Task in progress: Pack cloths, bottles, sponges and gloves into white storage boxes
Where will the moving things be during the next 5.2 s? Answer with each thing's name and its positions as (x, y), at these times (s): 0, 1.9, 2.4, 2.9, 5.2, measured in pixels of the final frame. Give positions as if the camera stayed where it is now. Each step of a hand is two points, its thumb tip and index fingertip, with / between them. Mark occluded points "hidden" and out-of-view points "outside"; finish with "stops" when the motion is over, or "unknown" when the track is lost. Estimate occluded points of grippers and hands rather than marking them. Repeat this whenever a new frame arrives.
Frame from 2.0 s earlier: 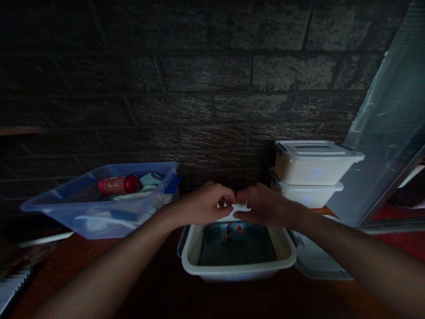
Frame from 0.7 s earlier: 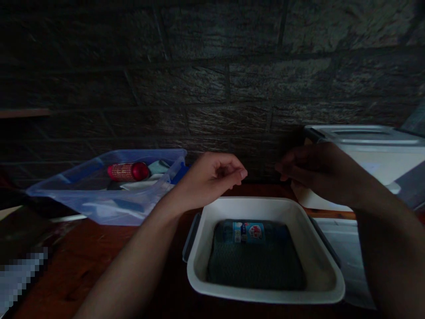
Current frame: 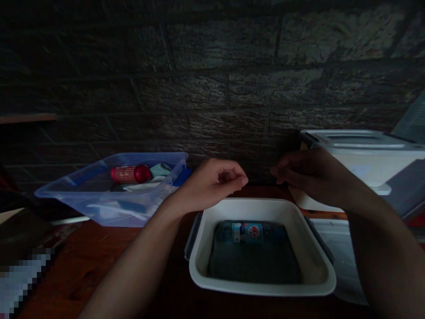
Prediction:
yellow and green sponge: (133, 207) (133, 207) (133, 207) (133, 207) (257, 171)
left hand: (248, 182)/(247, 187) (138, 185)/(146, 187) (129, 189)/(128, 188) unknown

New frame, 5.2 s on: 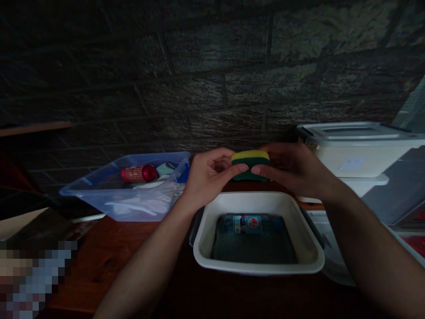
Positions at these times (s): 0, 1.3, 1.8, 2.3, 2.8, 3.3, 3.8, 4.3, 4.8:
yellow and green sponge: (250, 165) (246, 168) (247, 169) (245, 167) (242, 169) (245, 176) (240, 158) (241, 162) (245, 169)
left hand: (248, 170)/(243, 163) (246, 169)/(246, 160) (248, 171)/(247, 162) (245, 174)/(244, 159) (242, 171)/(246, 164) (242, 169)/(245, 165) (241, 162)/(238, 151) (230, 151)/(235, 145) (242, 166)/(241, 163)
right hand: (254, 174)/(253, 169) (253, 179)/(248, 170) (255, 172)/(247, 166) (257, 172)/(245, 159) (255, 174)/(243, 162) (252, 172)/(244, 167) (251, 174)/(244, 144) (249, 177)/(240, 153) (253, 168)/(247, 162)

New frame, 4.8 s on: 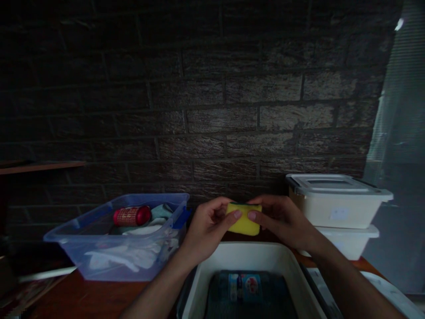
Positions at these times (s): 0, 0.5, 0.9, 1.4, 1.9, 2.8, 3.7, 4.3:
yellow and green sponge: (244, 219) (244, 212) (246, 210) (247, 217) (242, 216) (250, 205) (248, 206) (247, 207)
left hand: (242, 216)/(240, 211) (242, 213)/(242, 207) (248, 221)/(244, 208) (243, 218)/(243, 209) (238, 206)/(239, 203) (240, 218)/(239, 193) (241, 223)/(236, 192) (237, 215)/(236, 193)
right hand: (251, 218)/(245, 211) (249, 229)/(243, 206) (248, 224)/(244, 203) (250, 230)/(244, 219) (253, 222)/(245, 196) (261, 213)/(252, 192) (261, 217)/(255, 188) (262, 227)/(256, 188)

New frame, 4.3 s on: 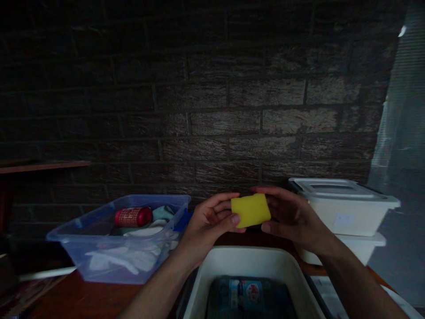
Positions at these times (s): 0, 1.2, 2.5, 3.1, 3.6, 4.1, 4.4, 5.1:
yellow and green sponge: (250, 211) (252, 209) (252, 212) (255, 214) (237, 210) (235, 215) (236, 215) (245, 211)
left hand: (240, 218)/(239, 196) (243, 220)/(243, 199) (242, 218)/(239, 203) (246, 228)/(247, 205) (226, 208)/(236, 193) (224, 211)/(237, 193) (226, 217)/(231, 189) (247, 230)/(237, 192)
right hand: (266, 232)/(259, 192) (265, 221)/(259, 199) (259, 213)/(240, 209) (267, 207)/(255, 194) (252, 227)/(245, 202) (254, 228)/(245, 209) (254, 232)/(247, 208) (257, 225)/(253, 194)

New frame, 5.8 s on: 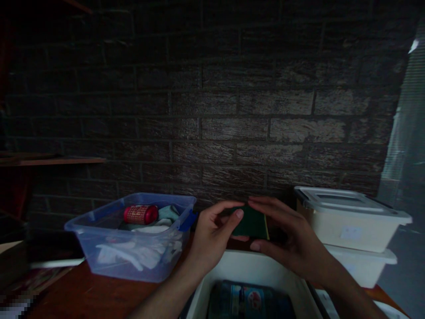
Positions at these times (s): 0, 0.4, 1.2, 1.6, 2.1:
yellow and green sponge: (251, 222) (256, 220) (253, 219) (258, 222) (260, 234)
left hand: (244, 212)/(246, 206) (249, 220)/(250, 209) (257, 238)/(250, 202) (253, 227)/(251, 208) (257, 239)/(255, 218)
right hand: (256, 243)/(249, 206) (266, 219)/(255, 208) (268, 235)/(261, 203) (269, 219)/(262, 207) (271, 236)/(262, 222)

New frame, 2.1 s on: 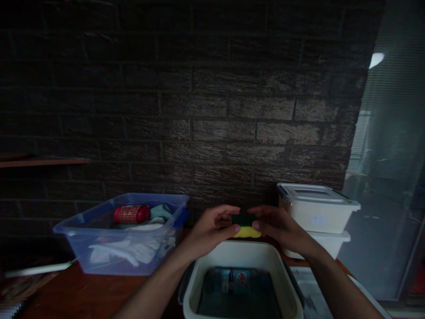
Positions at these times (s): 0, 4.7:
left hand: (242, 229)/(241, 213) (227, 296)/(221, 301)
right hand: (254, 226)/(248, 215) (251, 278)/(249, 282)

